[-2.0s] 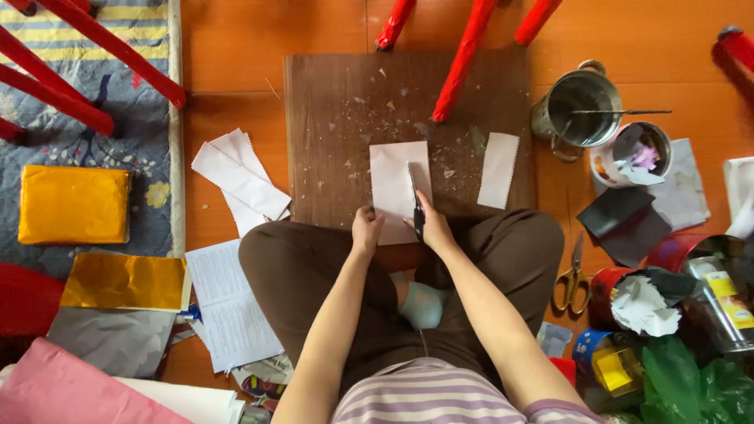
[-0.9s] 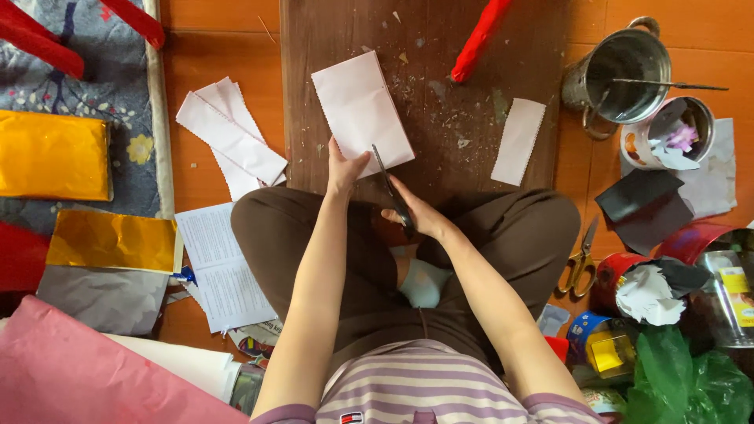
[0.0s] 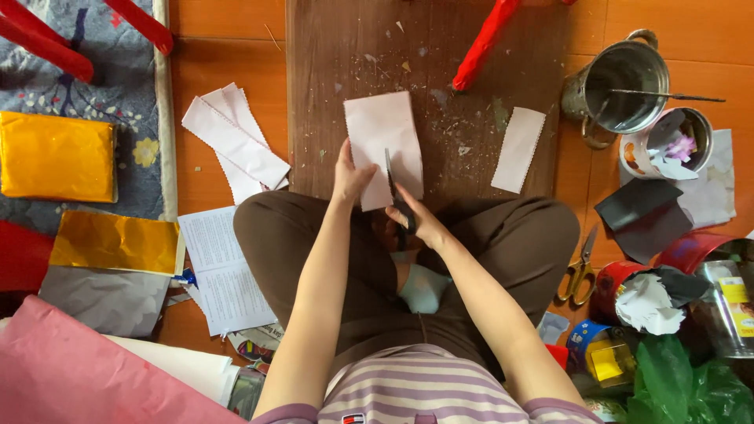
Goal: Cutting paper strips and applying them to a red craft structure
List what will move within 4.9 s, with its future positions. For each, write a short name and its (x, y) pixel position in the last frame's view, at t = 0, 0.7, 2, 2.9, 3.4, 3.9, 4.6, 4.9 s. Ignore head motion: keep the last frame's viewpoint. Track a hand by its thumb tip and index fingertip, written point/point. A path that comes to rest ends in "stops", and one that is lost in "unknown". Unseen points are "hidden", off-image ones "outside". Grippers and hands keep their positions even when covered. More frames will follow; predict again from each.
black-handled pinking shears: (396, 198) (396, 190) (427, 174) (426, 182) (434, 223) (402, 307) (394, 325) (397, 314)
stack of white and red paper: (384, 148) (389, 154) (414, 176) (412, 192) (374, 169) (339, 281) (342, 322) (352, 295)
white zigzag-edged paper piece: hidden hidden (218, 101) (198, 160) stops
left hand: (379, 166)/(351, 135) (383, 176)/(362, 143) (253, 130)/(207, 113) (410, 175)/(401, 167) (361, 170)/(333, 123) (330, 236)/(302, 183) (300, 269)/(315, 231) (301, 257)/(318, 221)
right hand: (383, 206)/(395, 179) (380, 190)/(393, 166) (410, 177)/(436, 149) (432, 177)/(426, 171) (423, 257)/(444, 194) (412, 368)/(404, 275) (423, 383)/(388, 293) (415, 360)/(389, 285)

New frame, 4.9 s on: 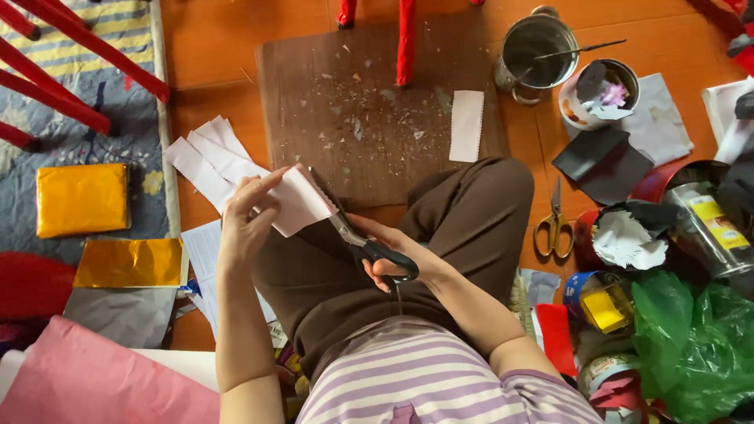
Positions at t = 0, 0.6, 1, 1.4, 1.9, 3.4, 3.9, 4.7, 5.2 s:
black-handled pinking shears: (356, 238) (355, 227) (364, 152) (318, 225) (336, 245) (319, 277) (329, 270) (337, 259) (540, 227)
stack of white and red paper: (299, 200) (298, 201) (315, 209) (297, 217) (274, 229) (243, 249) (263, 253) (287, 256) (306, 182)
left hand: (274, 214)/(283, 177) (286, 210)/(295, 172) (323, 218)/(311, 175) (285, 192)/(321, 194) (300, 211)/(293, 196) (279, 223)/(283, 235) (284, 235)/(282, 248) (304, 236)/(309, 244) (316, 156)/(320, 164)
right hand: (377, 274)/(348, 217) (368, 261)/(356, 201) (355, 191)/(383, 136) (333, 251)/(329, 217) (356, 294)/(331, 234) (384, 290)/(326, 258) (388, 284)/(331, 256) (383, 278)/(335, 245) (522, 226)/(533, 232)

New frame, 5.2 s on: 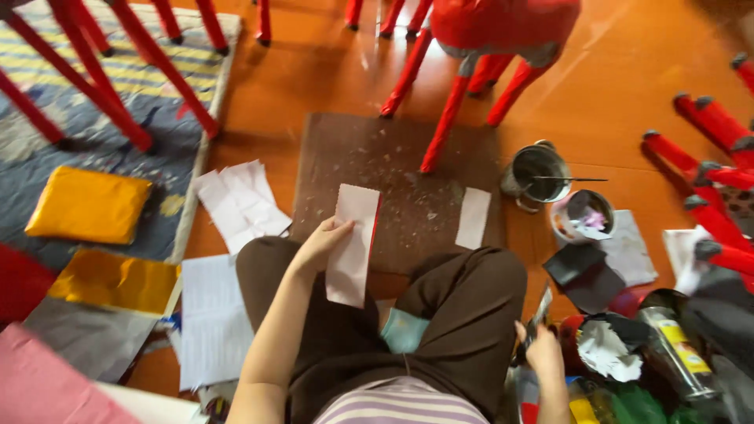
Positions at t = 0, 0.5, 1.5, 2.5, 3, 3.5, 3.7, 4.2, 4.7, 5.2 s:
black-handled pinking shears: (534, 325) (512, 338) (512, 338) (512, 338) (512, 338) (512, 338) (512, 338) (512, 338) (512, 338) hidden
stack of white and red paper: (352, 244) (390, 229) (415, 217) (415, 217) (415, 217) (415, 217) (415, 217) (415, 217) (415, 217) (404, 222)
red paper horse with woven bamboo head: (495, 29) (495, 29) (480, 23) (388, 94) (379, 92) (313, 62) stops
left hand: (354, 222)/(354, 230) (399, 216)/(396, 217) (328, 211)/(329, 209) (322, 201)/(313, 183) (320, 201)/(310, 186) (339, 232)/(328, 236) (366, 252)/(351, 246) (362, 247)/(347, 237) (361, 237)/(368, 236) (381, 243)/(379, 239)
right hand: (517, 322)/(524, 330) (520, 260)/(530, 247) (448, 65)/(455, 59) (389, 140)/(396, 114) (396, 169)/(412, 140) (509, 217)/(513, 220) (507, 205)/(523, 214) (501, 180)/(484, 172) (486, 179)/(482, 177) (483, 204)/(487, 195)

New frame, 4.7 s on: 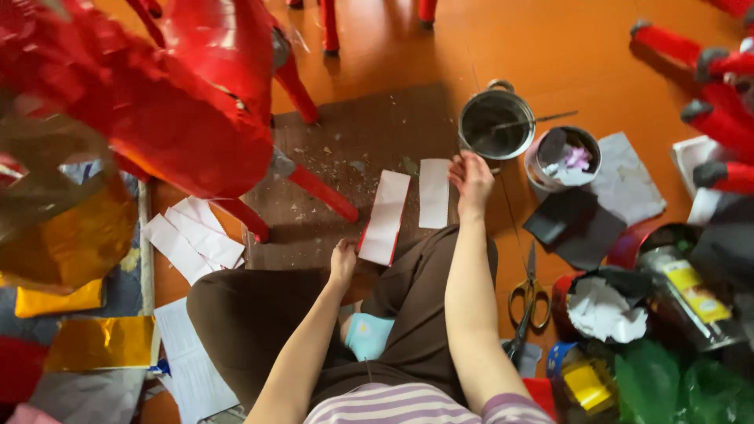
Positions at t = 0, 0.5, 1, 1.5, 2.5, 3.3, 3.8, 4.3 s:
stack of white and red paper: (384, 218) (385, 227) (389, 223) (384, 218) (395, 203) stops
single white paper strip: hidden hidden hidden hidden (314, 248) (310, 254) (300, 235) (324, 232)
thin glue stick: (477, 144) (473, 151) (470, 157) (473, 143) (468, 140) (467, 139) (468, 141) (460, 149)
left hand: (351, 246)/(359, 241) (374, 246)/(372, 241) (370, 250)/(372, 244) (363, 247)/(365, 243) (305, 261)/(312, 246) (300, 267)/(302, 245) (291, 237)/(289, 214) (317, 244)/(317, 228)
right hand: (469, 153)/(464, 151) (476, 177)/(479, 164) (468, 178)/(463, 178) (477, 175)/(469, 177) (457, 165)/(454, 177) (455, 169)/(454, 178) (455, 173)/(454, 180) (449, 169)/(449, 175)

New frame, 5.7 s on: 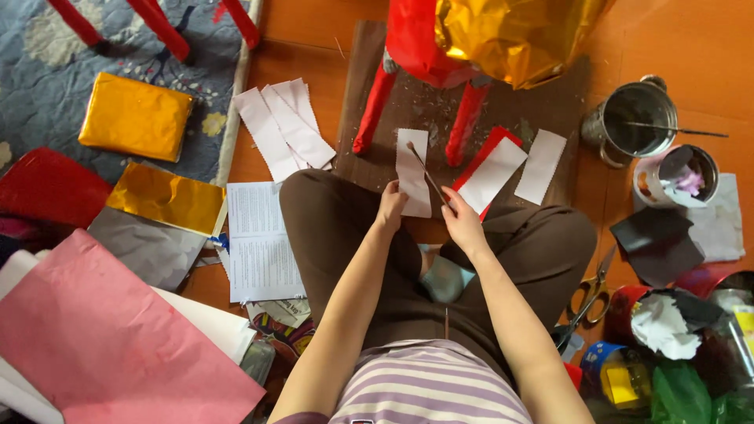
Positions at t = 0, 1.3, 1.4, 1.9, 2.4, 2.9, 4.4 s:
single white paper strip: (412, 172) (417, 171) (419, 172) (418, 169) (418, 176) (419, 179) (461, 190)
thin glue stick: (428, 174) (457, 192) (468, 191) (457, 249) (480, 240) (611, 172) (655, 157)
left hand: (408, 200)/(405, 180) (413, 201)/(414, 190) (413, 199)/(415, 188) (413, 196)/(417, 182) (419, 193)/(418, 178) (420, 194)/(416, 177) (418, 205)/(423, 176)
right hand: (443, 207)/(442, 187) (463, 228)/(460, 204) (476, 229)/(472, 203) (469, 268)/(458, 249) (492, 272)/(481, 254) (584, 202)/(596, 187) (528, 145)/(470, 134)

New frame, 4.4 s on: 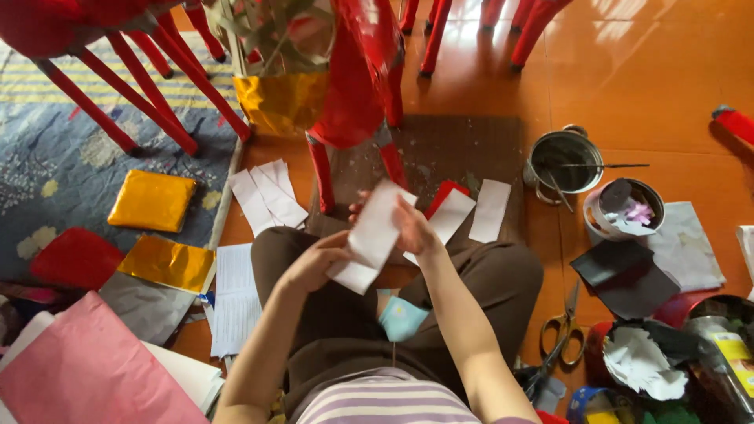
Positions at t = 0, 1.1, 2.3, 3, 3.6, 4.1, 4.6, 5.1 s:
single white paper strip: (373, 236) (227, 86) (360, 61) (299, 43) (195, 58) (207, 47) (218, 37) hidden
left hand: (347, 253)/(354, 229) (220, 78)/(253, 75) (270, 76)/outside (272, 77)/outside (266, 87)/outside (205, 63)/outside (233, 48)/(260, 20) (257, 48)/outside
right hand: (402, 193)/(363, 189) (359, 65)/(324, 48) (338, 56)/(320, 102) (294, 84)/(335, 4) (285, 54)/outside (257, 21)/outside (266, 13)/outside (262, 17)/outside

